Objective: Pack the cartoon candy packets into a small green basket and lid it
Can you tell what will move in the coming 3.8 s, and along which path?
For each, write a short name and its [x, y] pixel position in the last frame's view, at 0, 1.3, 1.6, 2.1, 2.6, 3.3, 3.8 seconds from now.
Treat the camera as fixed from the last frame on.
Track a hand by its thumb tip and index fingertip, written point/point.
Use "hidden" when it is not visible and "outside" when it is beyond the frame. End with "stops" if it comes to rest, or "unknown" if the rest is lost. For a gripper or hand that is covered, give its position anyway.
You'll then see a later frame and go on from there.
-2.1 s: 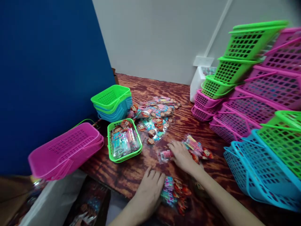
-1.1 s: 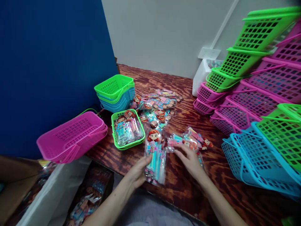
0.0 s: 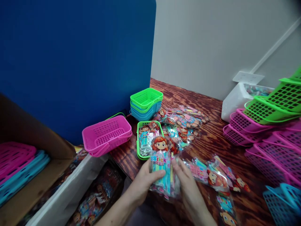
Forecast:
stack of cartoon candy packets: [164, 167] [149, 135] [150, 137] [149, 139] [151, 140] stops
left hand: [166, 172]/[166, 159] [150, 131]/[146, 125] [145, 135]/[143, 122] [143, 138]/[144, 130] [143, 134]/[145, 130] [150, 144]/[148, 134] [148, 149]/[143, 139]
right hand: [174, 159]/[170, 153] [151, 130]/[154, 128] [152, 139]/[158, 130] [146, 137]/[151, 126] [153, 133]/[152, 130] [157, 135]/[158, 130] [151, 144]/[148, 137]

